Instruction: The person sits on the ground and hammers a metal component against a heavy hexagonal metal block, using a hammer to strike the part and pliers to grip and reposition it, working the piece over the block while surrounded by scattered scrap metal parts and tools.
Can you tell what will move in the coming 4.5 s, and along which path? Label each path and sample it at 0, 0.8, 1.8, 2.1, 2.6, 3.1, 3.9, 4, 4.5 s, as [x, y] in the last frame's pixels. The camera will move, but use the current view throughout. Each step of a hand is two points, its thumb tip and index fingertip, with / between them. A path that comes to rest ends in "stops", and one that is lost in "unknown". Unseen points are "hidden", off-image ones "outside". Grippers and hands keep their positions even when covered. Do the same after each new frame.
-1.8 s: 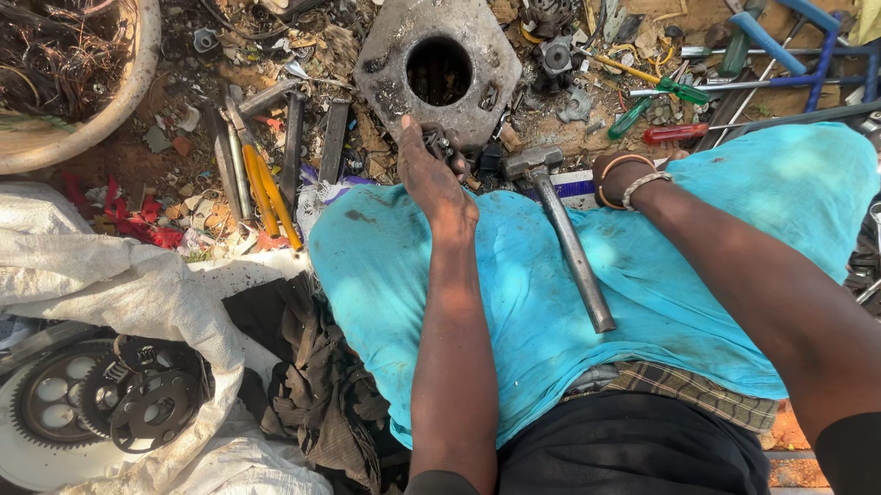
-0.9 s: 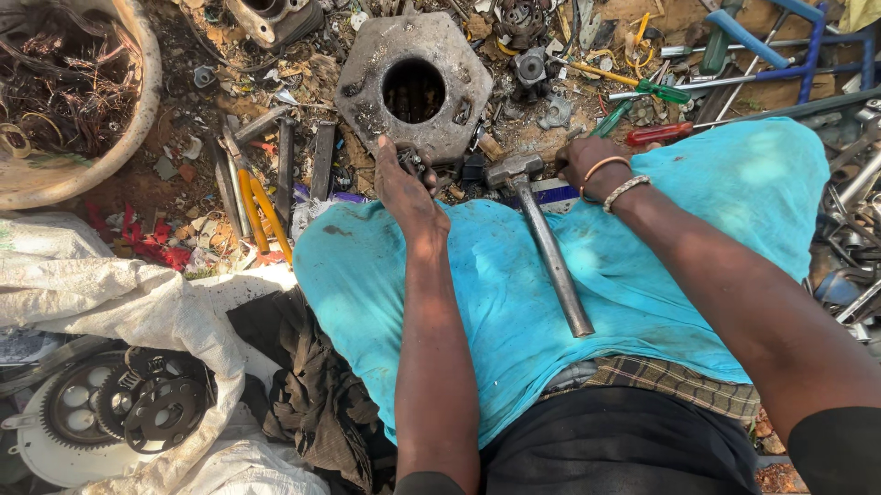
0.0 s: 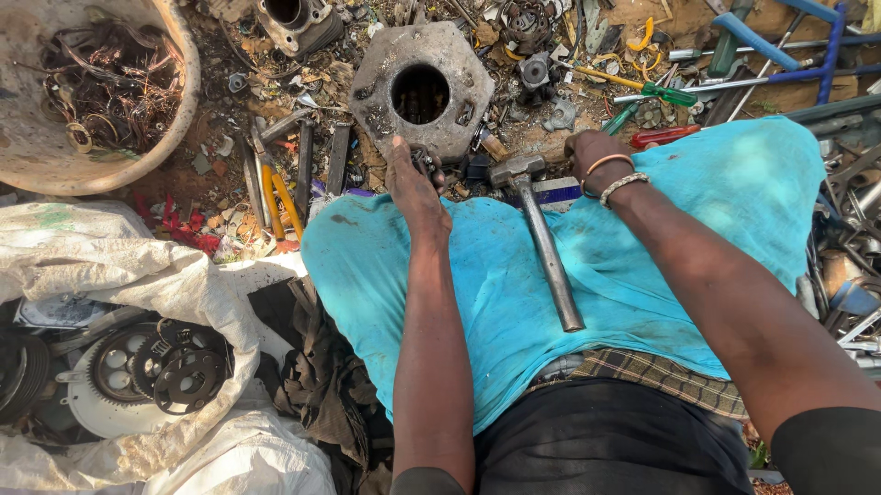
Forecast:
steel hammer with metal handle: [541, 239] [541, 239] [541, 239] [541, 239] [541, 239] [545, 247] [573, 227] [565, 222] [554, 218]
small dark metal component: [424, 162] [443, 156] [441, 149] [428, 145] [456, 121] [462, 129] [451, 144] stops
left hand: [394, 142]/[420, 151] [411, 132]/[434, 142] [407, 132]/[429, 133] [407, 132]/[421, 129] [476, 126]/[454, 102] [471, 137]/[457, 114] [464, 152]/[443, 124] [466, 144]/[444, 123] [466, 143]/[445, 123]
right hand: [573, 162]/[567, 155] [576, 154]/[573, 140] outside [256, 115]/[245, 68] [525, 174]/[527, 160] [533, 238]/[555, 214] [559, 194]/[541, 203] [547, 185]/[537, 206] [533, 196]/[527, 200]

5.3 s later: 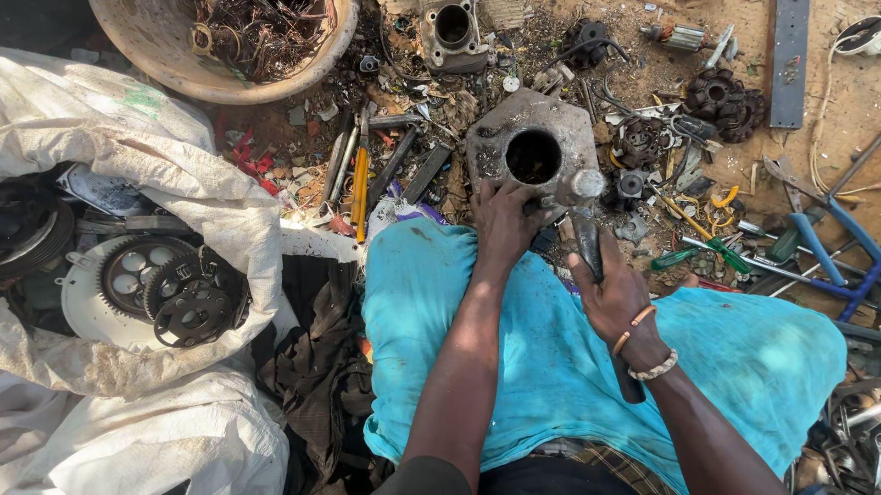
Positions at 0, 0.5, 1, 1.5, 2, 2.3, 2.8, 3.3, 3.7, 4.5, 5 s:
steel hammer with metal handle: [600, 275] [604, 270] [599, 272] [602, 269] [601, 272] [603, 271] [603, 265] [607, 266] [599, 270] [580, 342] [583, 332]
small dark metal component: [537, 205] [538, 205] [540, 201] [542, 202] [540, 202] [541, 201] [545, 201] [543, 201] [540, 201] [520, 182] [488, 201]
left hand: [549, 216]/[539, 194] [550, 217]/[541, 193] [553, 214]/[545, 191] [549, 213]/[541, 190] [550, 214]/[542, 190] [551, 214]/[543, 190] [551, 214]/[541, 190] [550, 216]/[539, 190] [551, 211]/[539, 186] [535, 186]/[516, 177] [481, 178]/[487, 172]
right hand: [571, 260]/[596, 230] [583, 253]/[607, 221] [571, 261]/[594, 229] [581, 252]/[604, 219] [572, 262]/[596, 226] [577, 262]/[601, 231] [584, 249]/[605, 224] [581, 255]/[603, 220] [576, 256]/[598, 225] [560, 313]/[559, 309] [572, 377]/[573, 335]

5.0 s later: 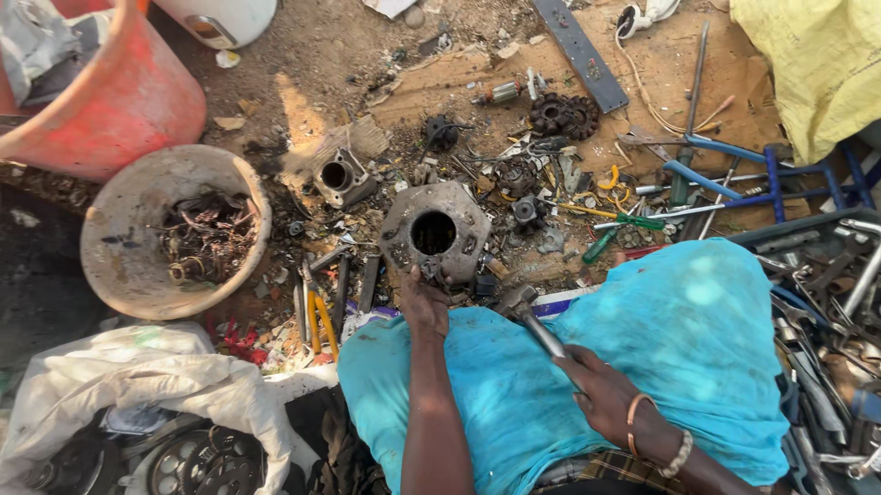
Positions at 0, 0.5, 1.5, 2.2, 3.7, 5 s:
small dark metal component: [429, 279] [423, 288] [423, 293] stops
left hand: [412, 266]/[418, 258] [407, 268]/[405, 262] [402, 277]/[418, 266] [395, 277]/[420, 270] stops
right hand: [574, 396]/[555, 356] [543, 398]/[530, 369] [568, 215]/[568, 206] [539, 246]/[540, 229] [702, 99]/[647, 101] [606, 232]/[601, 220]

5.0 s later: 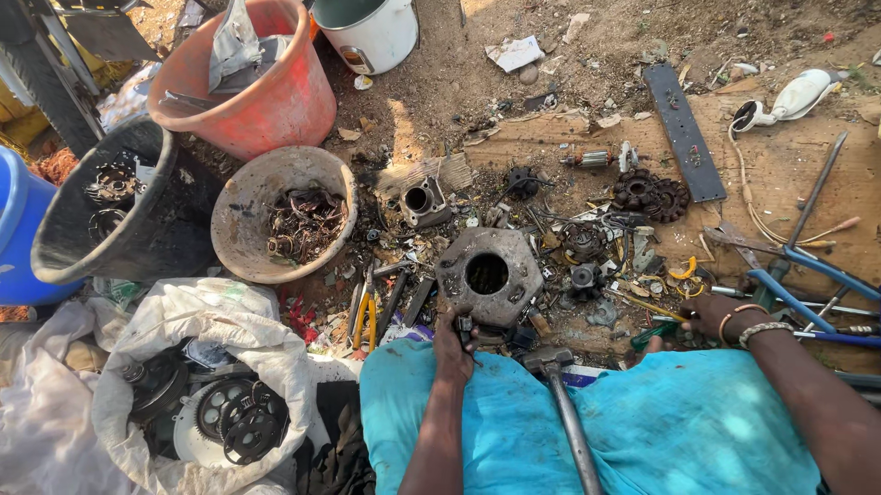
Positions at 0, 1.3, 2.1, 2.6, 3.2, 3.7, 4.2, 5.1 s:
small dark metal component: [464, 330] [456, 322] [457, 306] [461, 304] [509, 300] [502, 305] [473, 304] [504, 308]
screwdriver with yellow shaft and green handle: [661, 311] [641, 256] [649, 255] [647, 256] [646, 262] [646, 270] [653, 283] [653, 283]
left hand: [450, 309]/[466, 308] [449, 302]/[455, 306] [472, 298]/[470, 288] [475, 299]/[465, 283] [516, 303]/[512, 284] [516, 301]/[508, 292] [484, 308]/[473, 288] [517, 320]/[508, 296]
right hand: [671, 325]/[671, 311] [642, 272]/[656, 267] [648, 270]/[665, 264] [647, 272]/[663, 265] [644, 274]/[662, 266] [648, 282]/[663, 277] [608, 401]/[626, 396] [562, 408]/[575, 378]

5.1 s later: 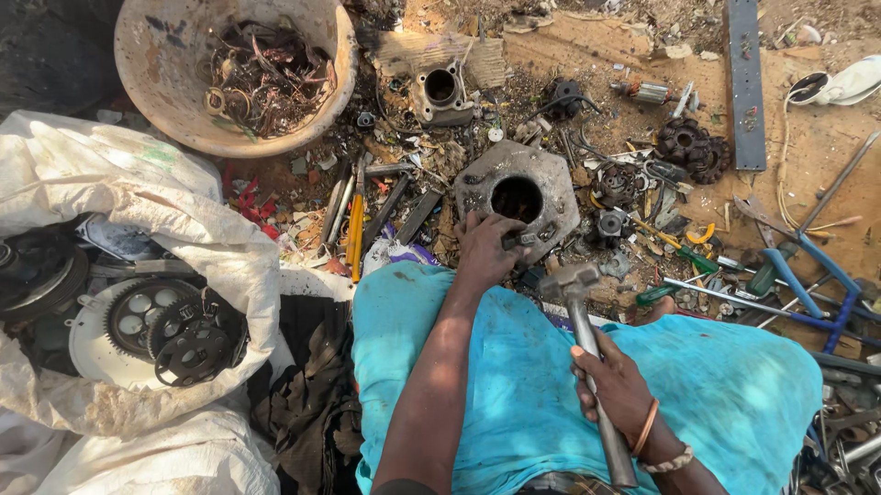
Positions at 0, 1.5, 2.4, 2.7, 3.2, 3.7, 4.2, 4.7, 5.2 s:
steel hammer with metal handle: [592, 368] [573, 304] [595, 330] [595, 342] [607, 372] stops
small dark metal component: [515, 241] [517, 240] [517, 233] hidden hidden hidden hidden hidden [514, 287]
screwdriver with yellow shaft and green handle: [672, 243] [672, 243] [672, 243] [672, 243] [672, 243] [651, 238] [641, 235] [670, 223] [832, 225]
left hand: [527, 256]/[523, 228] [528, 255]/[525, 230] [526, 248]/[522, 224] [535, 239]/[511, 191] [413, 120]/[425, 57] [459, 279]/[448, 278] [476, 289]/[461, 278] [509, 291]/[474, 270] [516, 288]/[497, 281]
right hand: [574, 354]/[580, 324] [558, 321]/[583, 273] [587, 335]/[586, 303] [580, 364]/[588, 323] [592, 372]/[597, 353] [650, 259]/[661, 248] [657, 246]/[654, 236] [663, 246]/[674, 235] [830, 298]/[838, 257]

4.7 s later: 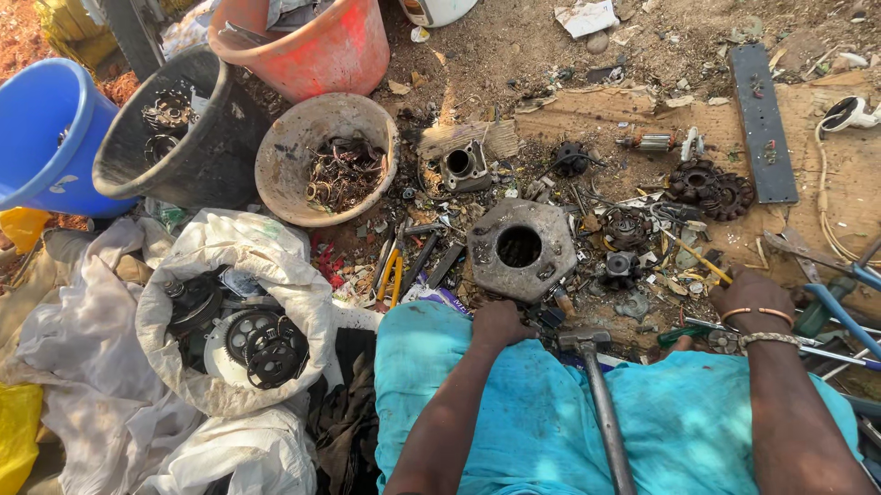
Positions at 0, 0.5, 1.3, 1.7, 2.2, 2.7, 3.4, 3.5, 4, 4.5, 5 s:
small dark metal component: hidden [544, 333] [549, 301] [563, 291] [550, 274] [557, 277] stops
screwdriver with yellow shaft and green handle: [709, 265] [647, 233] [604, 252] [572, 266] [588, 259] [617, 325] stops
left hand: [539, 336]/[508, 317] [546, 333]/[527, 326] [542, 301]/[553, 295] [558, 302]/[560, 281] [547, 292]/[556, 268] [565, 298]/[565, 271] [570, 297]/[565, 271] [570, 298]/[565, 271] [568, 302]/[566, 271] stops
right hand: [710, 291]/[727, 279] [707, 303]/[701, 264] [602, 287]/[604, 279] [569, 304]/[573, 289] [592, 308]/[599, 284] [640, 368]/[648, 346] [631, 365]/[639, 345] [630, 367]/[638, 347] [636, 359]/[640, 344] [645, 361]/[648, 347] [644, 362]/[642, 338]

